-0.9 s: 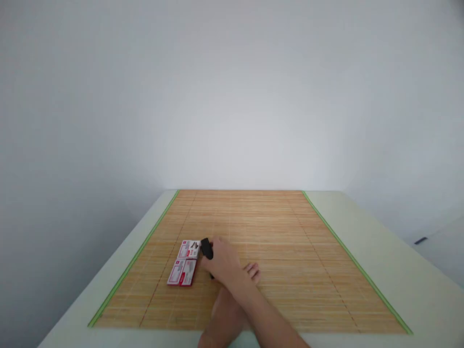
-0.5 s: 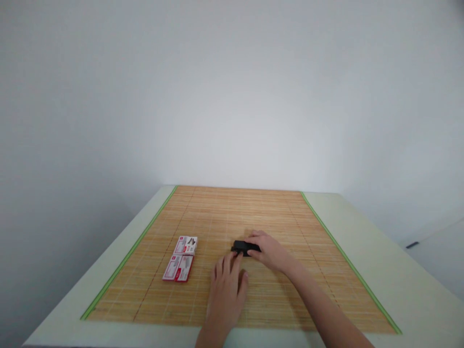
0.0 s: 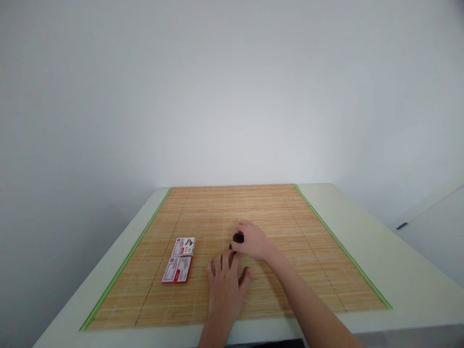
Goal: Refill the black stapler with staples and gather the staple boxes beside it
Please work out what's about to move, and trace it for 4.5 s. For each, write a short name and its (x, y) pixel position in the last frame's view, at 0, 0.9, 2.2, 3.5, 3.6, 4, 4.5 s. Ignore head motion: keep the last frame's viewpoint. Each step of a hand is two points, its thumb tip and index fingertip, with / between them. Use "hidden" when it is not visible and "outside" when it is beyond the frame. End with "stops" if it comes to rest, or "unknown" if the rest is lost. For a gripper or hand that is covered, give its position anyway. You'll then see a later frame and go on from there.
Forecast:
black stapler: (238, 241) (259, 243) stops
red and white staple box with grey print: (183, 269) (184, 264) (269, 270) (254, 275) (255, 274) (256, 274) (261, 274)
strip of silver staples: hidden hidden hidden (254, 274) (259, 270) stops
left hand: (243, 268)/(242, 253) (199, 270)/(193, 257) (252, 290)/(251, 265) (245, 284)/(248, 271) (246, 285)/(247, 270) (247, 286)/(247, 271) (248, 285)/(245, 262)
right hand: (235, 244)/(238, 241) (309, 246)/(309, 237) (285, 267)/(285, 286) (260, 268)/(261, 273) (264, 268)/(265, 272) (264, 274)/(264, 269) (276, 268)/(273, 257)

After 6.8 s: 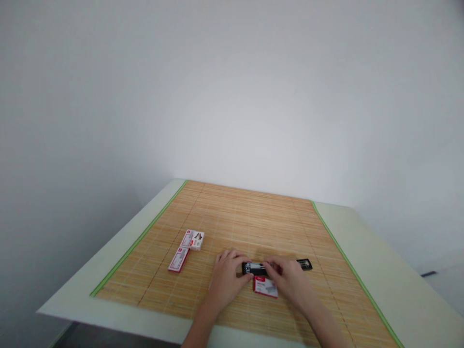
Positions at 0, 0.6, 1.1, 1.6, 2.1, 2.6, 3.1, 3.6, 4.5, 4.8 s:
black stapler: (274, 267) (276, 267) (263, 266) (259, 265) (279, 265) (277, 268) (270, 272) (266, 275) stops
red and white staple box with grey print: (266, 287) (266, 287) (266, 287) (266, 287) (266, 286) (243, 273) (243, 279) (259, 284) (261, 290) (261, 290)
left hand: (252, 275)/(253, 264) (252, 276)/(253, 263) (252, 275)/(253, 263) (251, 275)/(251, 265) (254, 281)/(257, 263) (246, 278)/(248, 263) (241, 297)/(243, 267) (262, 304)/(262, 272) (185, 235)/(180, 228) (198, 238)/(194, 228)
right hand: (265, 265)/(263, 268) (308, 260)/(307, 256) (269, 255)/(270, 250) (263, 271)/(256, 264) (281, 272)/(281, 264) (280, 271)/(280, 266) (276, 273)/(272, 271) (271, 282)/(265, 277) (277, 279)/(270, 268) (277, 280)/(271, 269)

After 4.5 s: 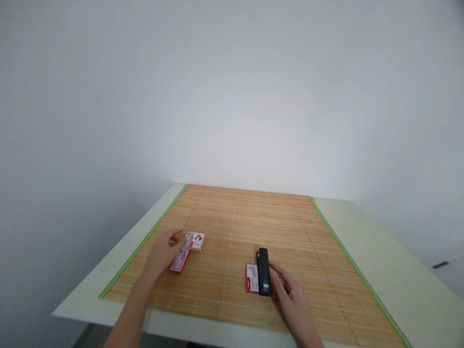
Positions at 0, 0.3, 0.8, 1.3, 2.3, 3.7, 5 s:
white staple box with red border: (188, 241) (193, 238) (249, 268) (253, 278) (252, 279) (252, 279) hidden
white staple box with red border: (180, 260) (180, 260) (180, 260) (180, 260) (180, 262) (254, 276) (254, 276)
white staple box with stapler picture: (198, 242) (198, 242) (198, 242) (198, 242) (198, 242) (210, 244) (253, 253)
left hand: (185, 236)/(181, 230) (198, 239)/(195, 230) (258, 269)/(255, 261) (258, 298)/(259, 272) (180, 277)/(186, 251) (207, 236)/(205, 234) unknown
right hand: (274, 275)/(269, 265) (274, 275)/(269, 266) (269, 278)/(267, 269) (269, 279)/(266, 272) (271, 278)/(270, 265) (273, 276)/(270, 263) (263, 299)/(273, 268)

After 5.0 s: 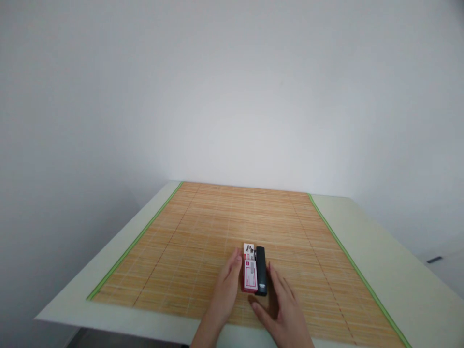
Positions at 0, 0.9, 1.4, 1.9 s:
black stapler: (261, 270) (277, 270) (327, 274) (327, 274)
white staple box with red border: (250, 275) (268, 277) (321, 282) (320, 281)
white staple box with stapler picture: (249, 251) (263, 254) (308, 257) (307, 256)
right hand: (259, 299)/(269, 266) (278, 295)/(280, 267) (331, 303)/(331, 279) (329, 302)/(328, 276)

